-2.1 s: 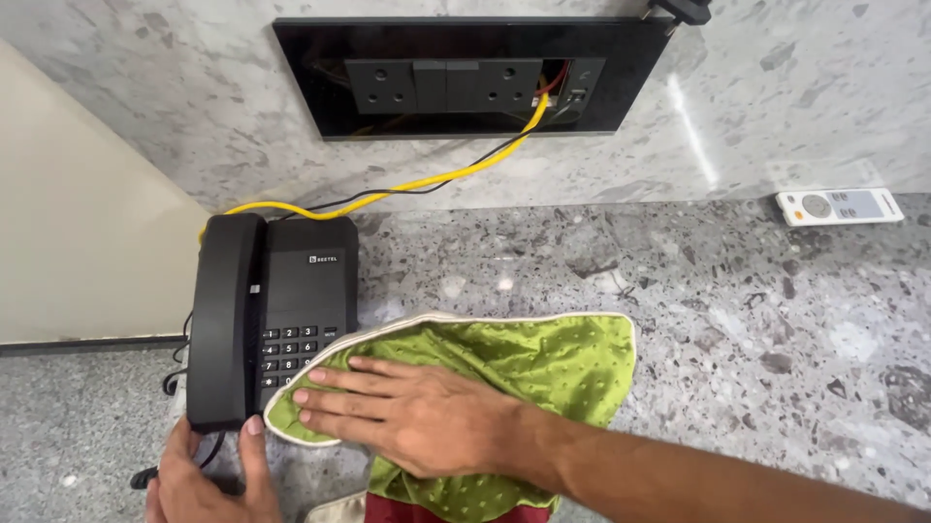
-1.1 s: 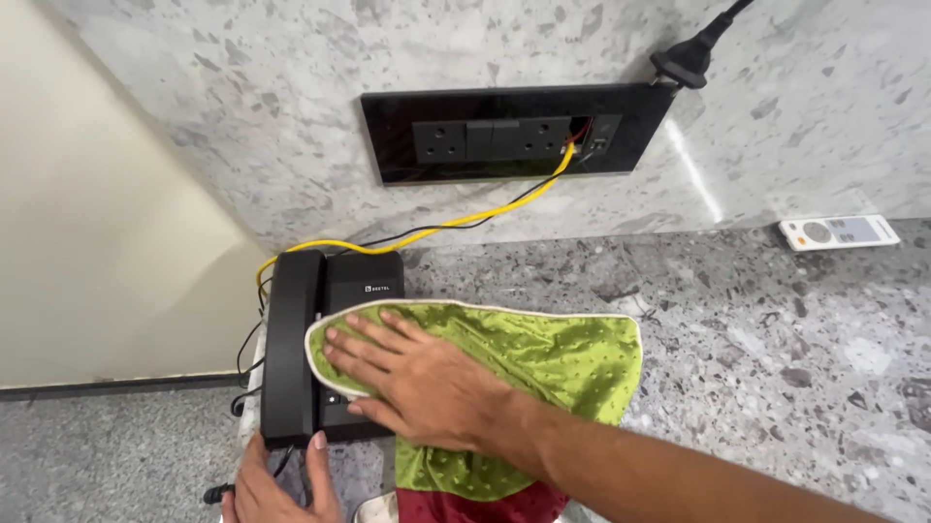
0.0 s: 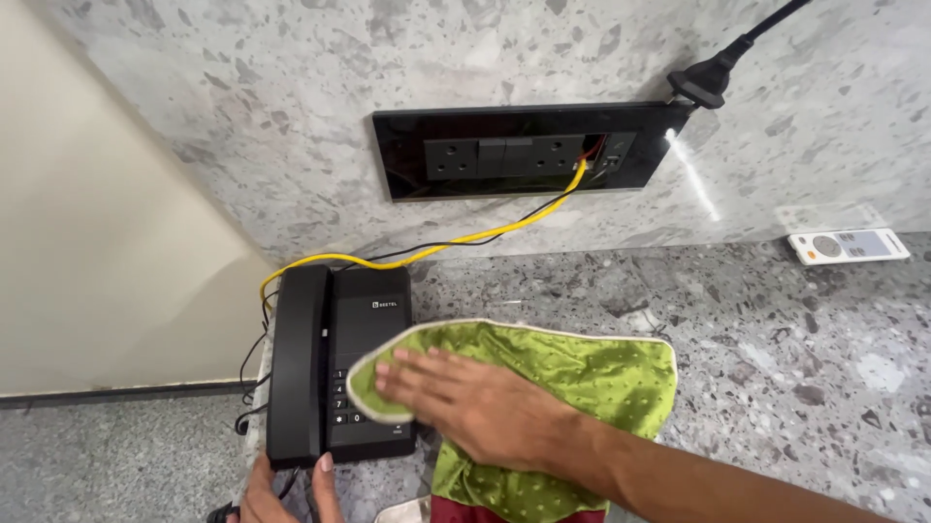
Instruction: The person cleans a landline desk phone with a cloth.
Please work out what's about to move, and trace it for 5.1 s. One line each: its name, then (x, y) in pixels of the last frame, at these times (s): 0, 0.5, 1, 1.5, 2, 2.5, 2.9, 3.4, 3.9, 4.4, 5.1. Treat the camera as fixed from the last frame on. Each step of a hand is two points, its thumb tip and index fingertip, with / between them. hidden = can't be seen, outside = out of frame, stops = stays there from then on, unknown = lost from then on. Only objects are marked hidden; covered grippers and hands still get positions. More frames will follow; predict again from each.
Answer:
green, red and cream cloth: (521, 429) (498, 450) (510, 450) (500, 403) (506, 416) (437, 402) (417, 411) (415, 393) (419, 377) (421, 392) (412, 394)
left hand: (326, 461)/(260, 462) (308, 474)/(261, 467) (307, 468)/(256, 464) (311, 463)/(255, 465) (323, 457)/(262, 460) (324, 464)/(274, 449) (325, 471)/(257, 471) (328, 464)/(271, 464) (315, 468)/(259, 466) (326, 473)/(258, 471) (326, 464)/(255, 463)
right hand: (427, 414)/(384, 381) (404, 495)/(337, 467) (427, 484)/(364, 451) (397, 353)/(373, 302) (406, 416)/(374, 367) (304, 404)/(278, 359) (293, 474)/(250, 441) (271, 410)/(268, 379) (270, 392)/(271, 361) (281, 424)/(262, 390) (281, 416)/(253, 375)

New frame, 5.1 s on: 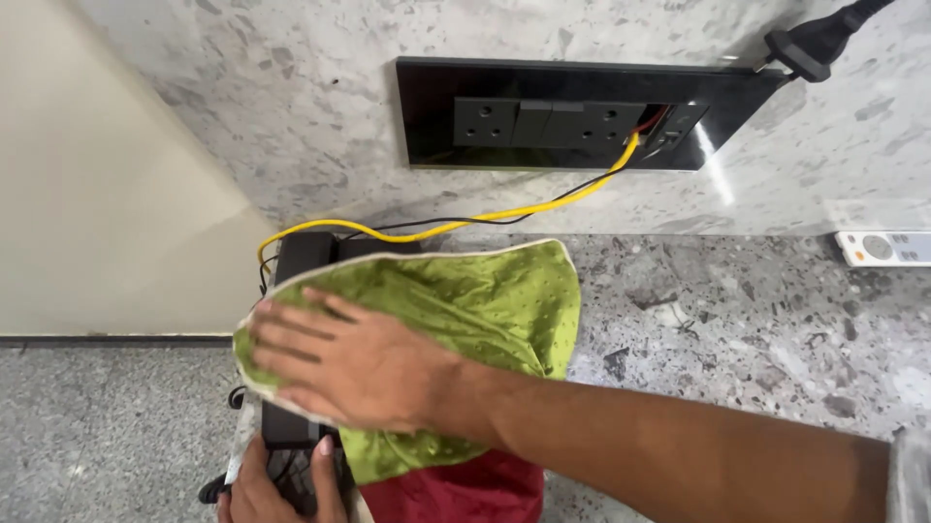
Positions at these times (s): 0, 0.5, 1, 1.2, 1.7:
green, red and cream cloth: (429, 385) (417, 381) (429, 363) (434, 374) (459, 399)
left hand: (329, 446)/(254, 442) (325, 452)/(252, 449) (328, 441)/(262, 436) (327, 444)/(259, 441) (327, 441)/(285, 416)
right hand: (286, 402)/(255, 353) (264, 428)/(260, 393) (286, 322)/(274, 264) (290, 342)/(284, 265) (325, 417)/(312, 319)

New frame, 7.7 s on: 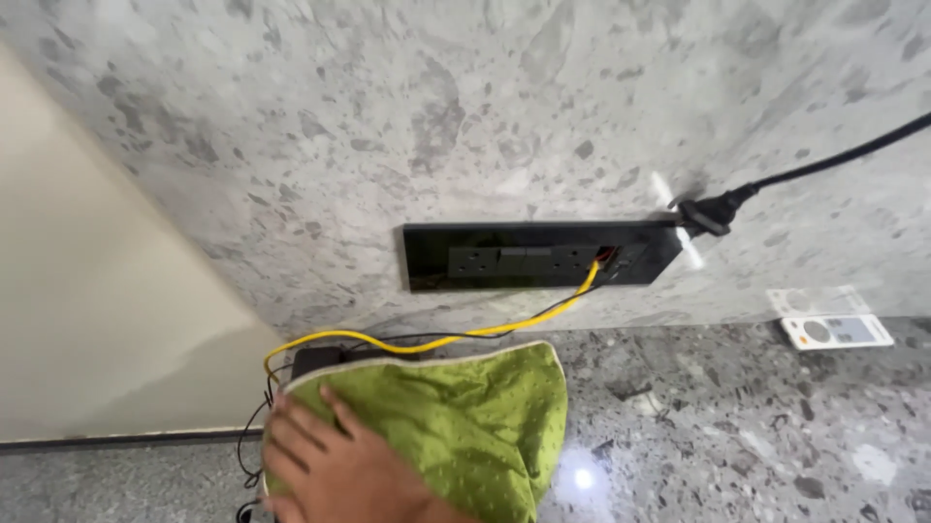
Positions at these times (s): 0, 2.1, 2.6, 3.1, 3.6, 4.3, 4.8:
green, red and cream cloth: (422, 458) outside outside outside (661, 521) (640, 399) (625, 367)
right hand: (278, 496)/(275, 444) outside outside outside outside (644, 409)/(639, 374) (629, 358)/(631, 341)

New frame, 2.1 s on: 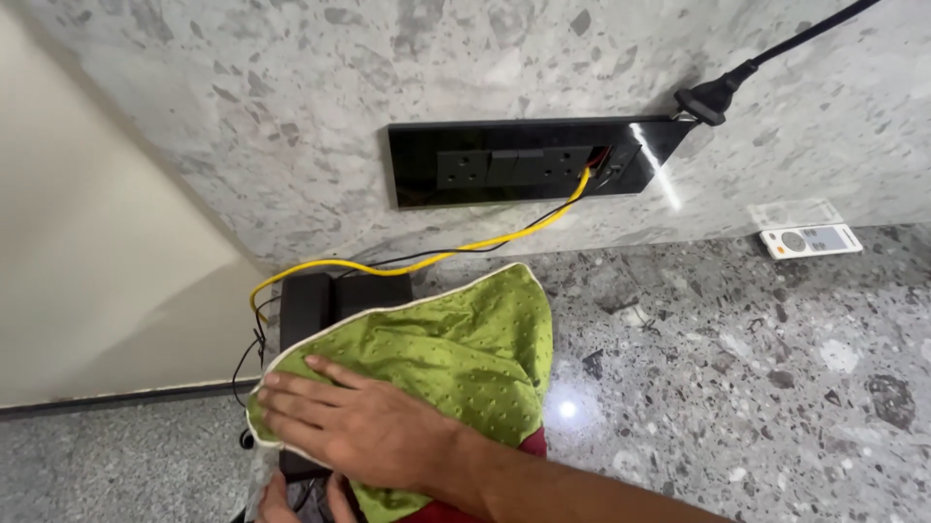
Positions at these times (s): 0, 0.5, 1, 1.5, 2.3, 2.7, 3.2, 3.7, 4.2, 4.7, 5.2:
green, red and cream cloth: (422, 410) (565, 450) (625, 437) (633, 398) (617, 292) (604, 263) (593, 278) (581, 277) (597, 309) (625, 424) outside
right hand: (313, 452)/(270, 414) outside/(488, 513) outside/(618, 493) (692, 484)/(697, 416) (621, 299)/(617, 268) (608, 253)/(610, 236) (627, 303)/(601, 239) (607, 286)/(593, 249) (619, 332)/(608, 282) (643, 467)/(636, 405) outside

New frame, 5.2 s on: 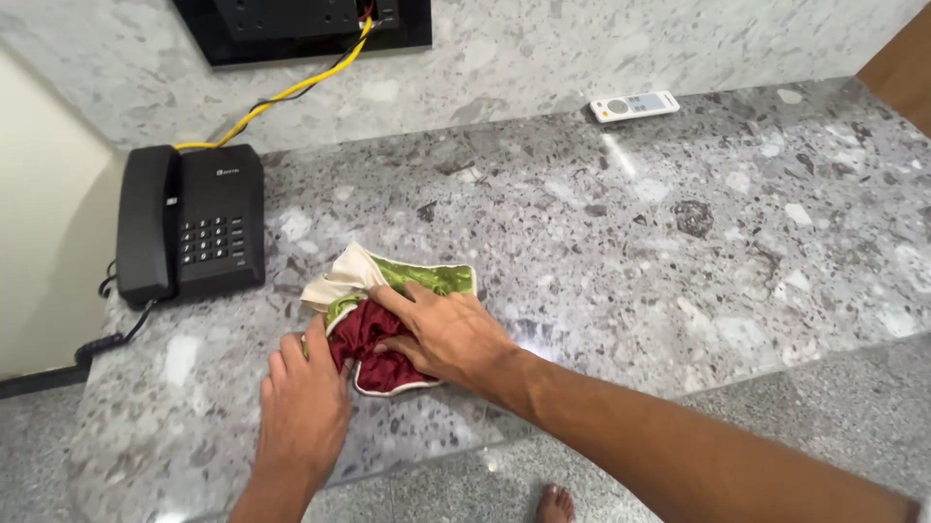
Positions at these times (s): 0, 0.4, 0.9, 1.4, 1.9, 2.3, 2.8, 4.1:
green, red and cream cloth: (383, 320) (396, 425) (450, 477) (462, 420) (502, 263) (488, 172) (471, 127) (586, 228)
left hand: (345, 365)/(315, 319) (360, 475)/(320, 422) outside/(370, 474) (397, 484)/(385, 413) (454, 304)/(440, 257) (452, 212)/(431, 170) (438, 153)/(418, 120) (539, 268)/(513, 226)
right hand: (379, 350)/(374, 290) (396, 475)/(385, 402) outside/(443, 455) (479, 464)/(456, 396) (518, 285)/(506, 235) (498, 184)/(492, 146) (479, 127)/(477, 96) (610, 237)/(599, 190)

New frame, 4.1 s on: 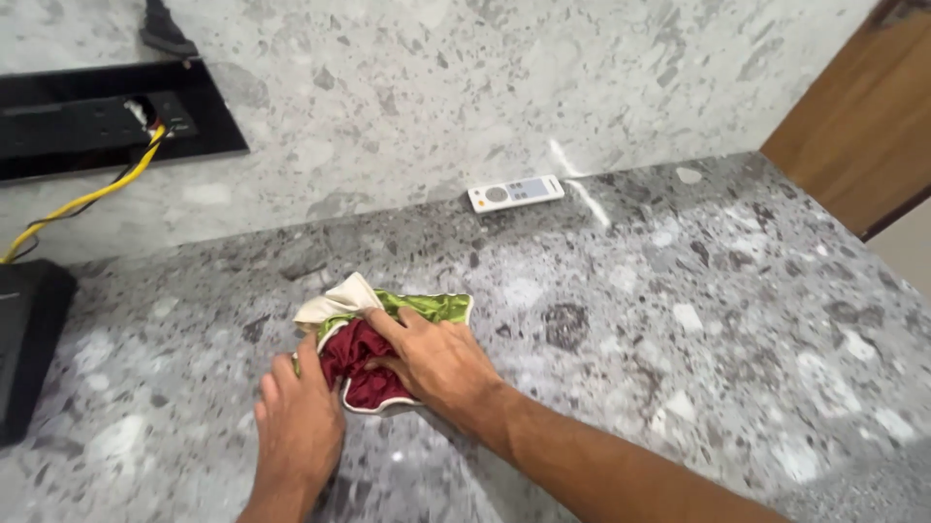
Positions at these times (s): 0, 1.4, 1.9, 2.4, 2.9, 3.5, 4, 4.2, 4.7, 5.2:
green, red and cream cloth: (378, 343) (484, 482) (467, 330) (460, 231) (458, 203) (489, 259) (562, 381) (584, 443) outside (647, 444)
left hand: (337, 384)/(308, 337) outside/(404, 450) (424, 370)/(404, 325) (425, 273)/(402, 231) (423, 237)/(399, 205) (454, 294)/(426, 259) (523, 420)/(485, 364) (543, 483)/(505, 423) outside/(542, 494) (598, 489)/(568, 417)
right hand: (380, 363)/(369, 308) (498, 522)/(475, 449) (481, 349)/(467, 299) (473, 242)/(460, 203) (468, 205)/(462, 173) (506, 270)/(496, 232) (581, 410)/(565, 347) (609, 480)/(590, 410) outside/(645, 508) (671, 470)/(653, 408)

